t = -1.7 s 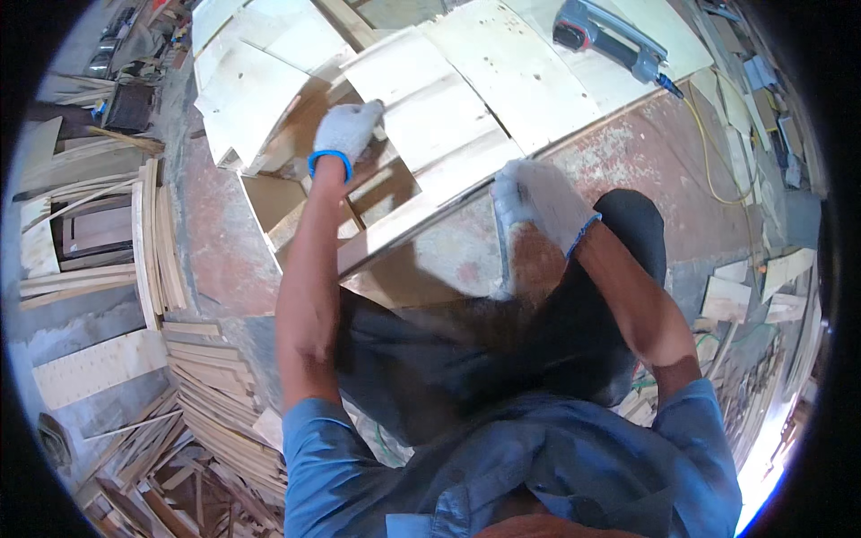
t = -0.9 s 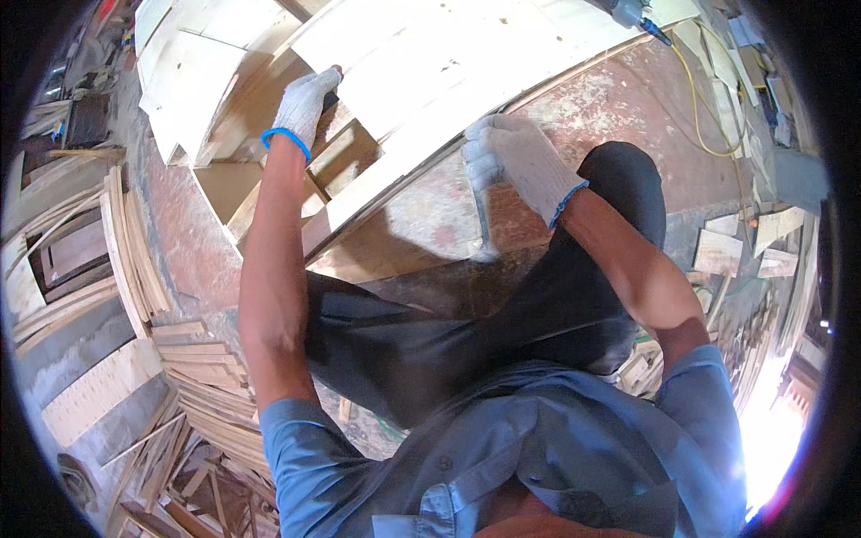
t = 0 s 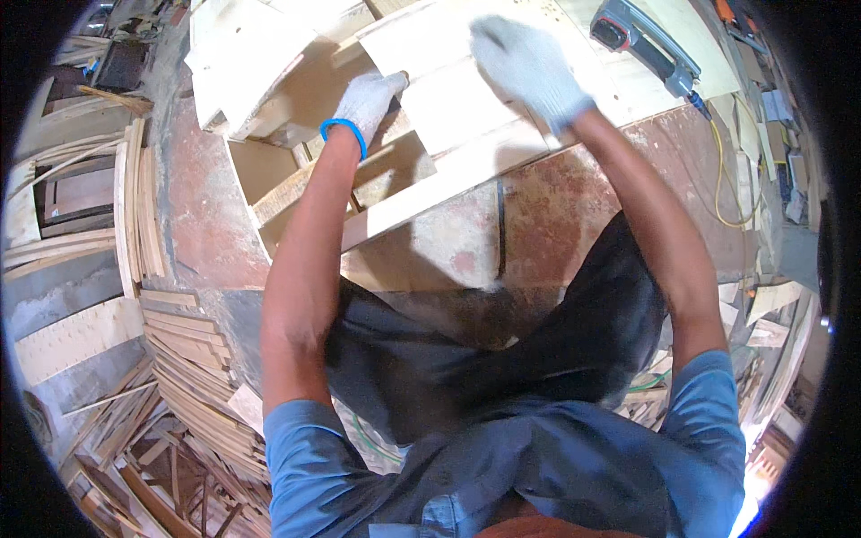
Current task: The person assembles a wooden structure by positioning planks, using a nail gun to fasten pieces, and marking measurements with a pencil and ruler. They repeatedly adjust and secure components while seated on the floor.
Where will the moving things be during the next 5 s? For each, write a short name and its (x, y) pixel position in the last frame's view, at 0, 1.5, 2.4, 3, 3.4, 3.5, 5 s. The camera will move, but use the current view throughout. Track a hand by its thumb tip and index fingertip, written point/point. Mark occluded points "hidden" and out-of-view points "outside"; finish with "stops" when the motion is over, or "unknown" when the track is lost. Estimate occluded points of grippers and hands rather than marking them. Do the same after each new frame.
pale plywood panel with a reddish knot: (441, 78) (452, 98) (466, 36) (458, 81) (448, 88) (446, 88) (455, 93)
left hand: (407, 75)/(395, 96) (393, 74)/(390, 92) (393, 39)/(395, 48) (390, 112)/(399, 78) (387, 75)/(385, 79) (382, 73)/(384, 76) (399, 69)/(407, 80)
right hand: (474, 41)/(482, 36) outside outside (512, 84)/(512, 68) (554, 75)/(549, 64) (563, 76)/(558, 68) (417, 6)/(426, 7)

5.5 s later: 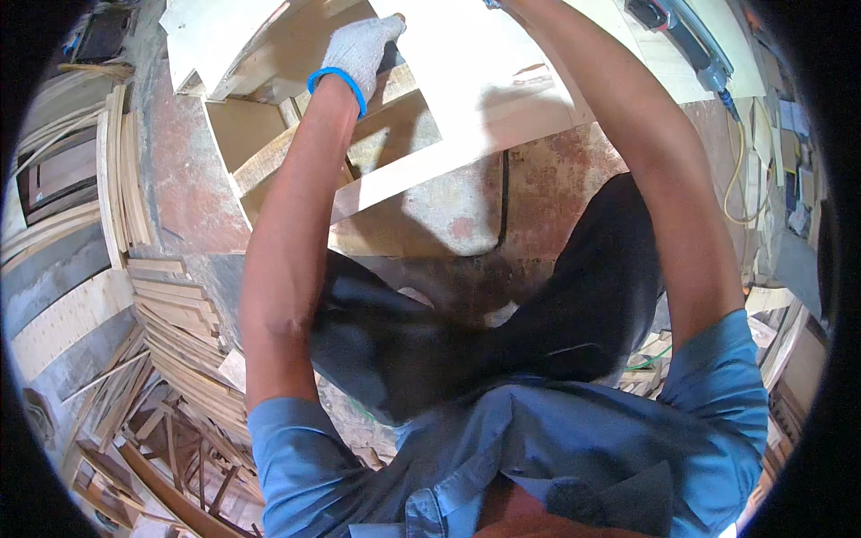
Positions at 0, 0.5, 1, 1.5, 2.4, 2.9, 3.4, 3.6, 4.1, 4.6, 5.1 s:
pale plywood panel with a reddish knot: (471, 65) (472, 69) (474, 61) (473, 30) (475, 58) stops
blue-grey pneumatic nail gun: (683, 35) (683, 35) (683, 35) (683, 35) (684, 29) (598, 37) (545, 32) (528, 32) (504, 34) outside outside
left hand: (402, 17)/(399, 38) (402, 25)/(397, 27) (414, 32)/(395, 28) (503, 86)/(485, 56) (437, 39)/(441, 20) (431, 20)/outside (412, 6)/outside outside (409, 32)/(402, 32) (413, 30)/(413, 56) (420, 29)/(416, 53)
right hand: outside outside outside outside (672, 40)/(672, 42) (607, 56)/(610, 54) (540, 52)/(557, 59) (523, 47)/(543, 56) (502, 42)/(525, 54) outside outside

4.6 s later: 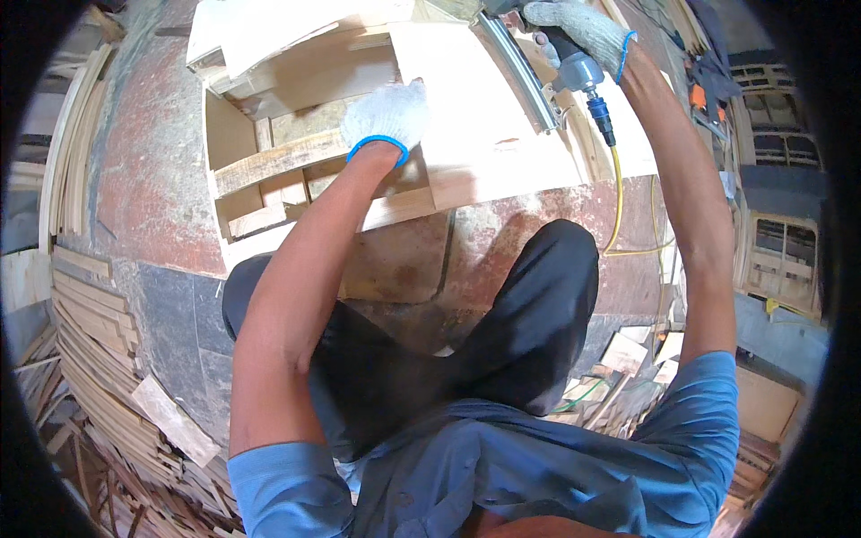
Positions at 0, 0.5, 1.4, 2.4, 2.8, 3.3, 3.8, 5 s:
blue-grey pneumatic nail gun: (538, 54) (536, 49) (480, 45) (578, 128) (590, 189) (571, 190) (534, 190) (552, 258)
left hand: (420, 83)/(405, 106) (427, 85)/(409, 104) (424, 89)/(411, 103) (428, 76)/(407, 87) (406, 82)/(390, 81) (412, 86)/(400, 81) (422, 81)/(401, 86) (485, 115)/(483, 88)
right hand: (527, 17)/(516, 14) (510, 16)/(513, 24) (447, 6)/(452, 13) (587, 127)/(583, 122) (590, 210)/(591, 209) (576, 223)/(574, 207) (532, 221)/(536, 192) (539, 122)/(544, 99)

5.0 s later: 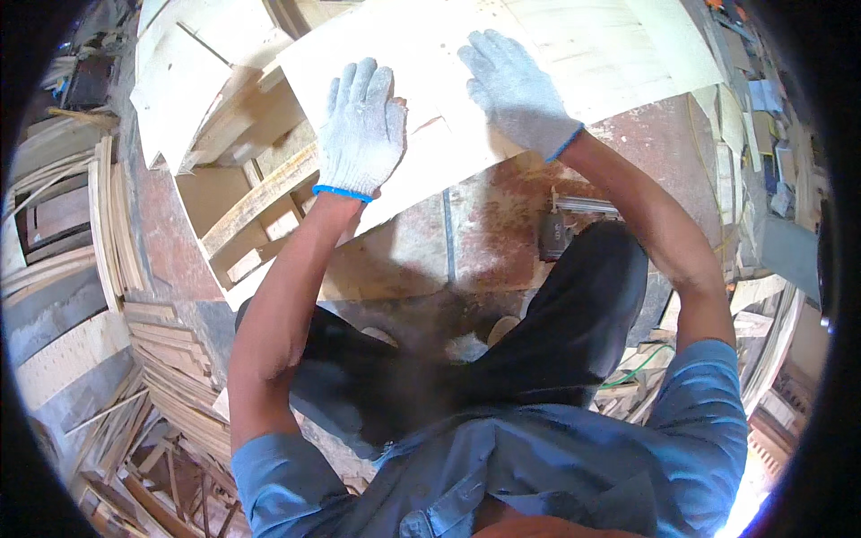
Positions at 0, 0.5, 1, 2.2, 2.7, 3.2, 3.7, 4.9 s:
left hand: (400, 102)/(390, 72) (394, 94)/(385, 67) (437, 107)/(443, 70) (421, 73)/(427, 44) (396, 96)/(397, 78) (414, 212)/(404, 162) (324, 254)/(322, 207) (321, 261)/(314, 231)
right hand: (473, 82)/(467, 53) (474, 79)/(470, 49) (487, 77)/(477, 52) (432, 395)/(454, 387) (459, 384)/(476, 375) (539, 364)/(551, 356) (544, 243)/(558, 236) (310, 227)/(307, 204)

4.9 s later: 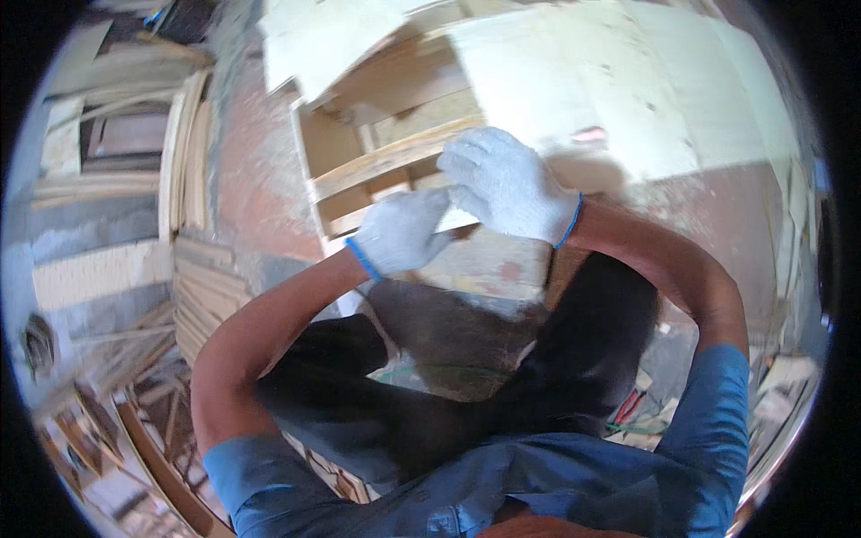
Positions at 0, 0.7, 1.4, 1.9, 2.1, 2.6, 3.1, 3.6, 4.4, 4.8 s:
claw hammer with wooden handle: (271, 54) (271, 54) (281, 67) (288, 135) (264, 155) (215, 147) (248, 113) (537, 23) (684, 161) (692, 155)
left hand: (447, 234)/(445, 203) (303, 82)/(295, 80) (312, 73)/(307, 79) (303, 162)/(301, 157) (256, 152)/(258, 153) (108, 98)/(126, 86) outside/(199, 6) outside (516, 81)/(504, 112) (521, 89)/(502, 127)
right hand: (461, 193)/(462, 169) (405, 147)/(423, 155) (398, 151)/(429, 156) (404, 141)/(433, 149) (389, 133)/(415, 140) (296, 153)/(303, 142) (269, 235)/(294, 198) (506, 150)/(514, 149) (668, 235)/(674, 248) (677, 230)/(683, 239)

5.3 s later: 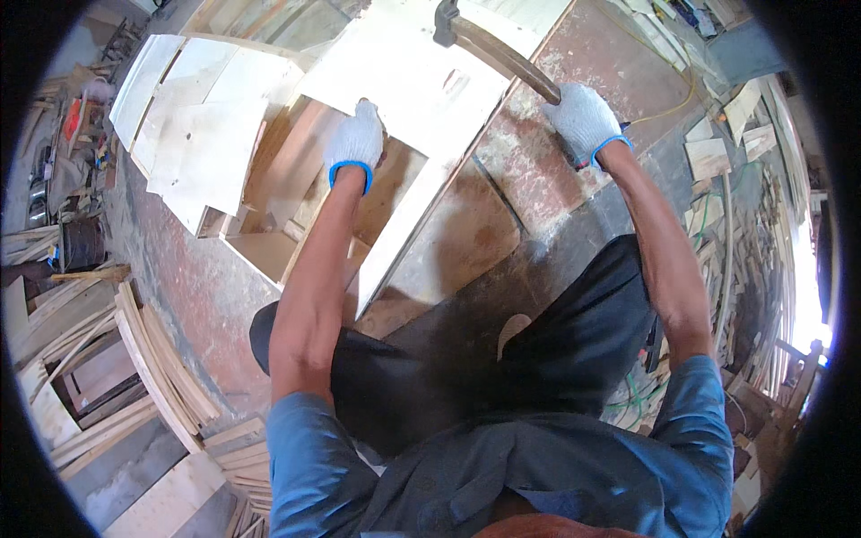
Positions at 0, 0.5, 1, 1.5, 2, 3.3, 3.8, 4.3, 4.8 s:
claw hammer with wooden handle: (495, 51) (486, 59) (521, 25) (511, 35) (487, 53) (576, 209) hidden hidden hidden
left hand: (365, 99)/(379, 141) (361, 97)/(378, 139) (362, 97)/(373, 139) (365, 95)/(367, 130) (363, 99)/(367, 124) (367, 180)/(343, 176) (379, 191)/(353, 187) (369, 186)/(347, 178) (369, 186)/(353, 181)
right hand: (547, 102)/(558, 102) (544, 111)/(556, 109) (552, 68)/(564, 70) (558, 89)/(572, 90) (544, 106)/(554, 103) (604, 249)/(606, 244) (389, 232)/(409, 229) (392, 225)/(408, 223) (361, 202)/(386, 208)

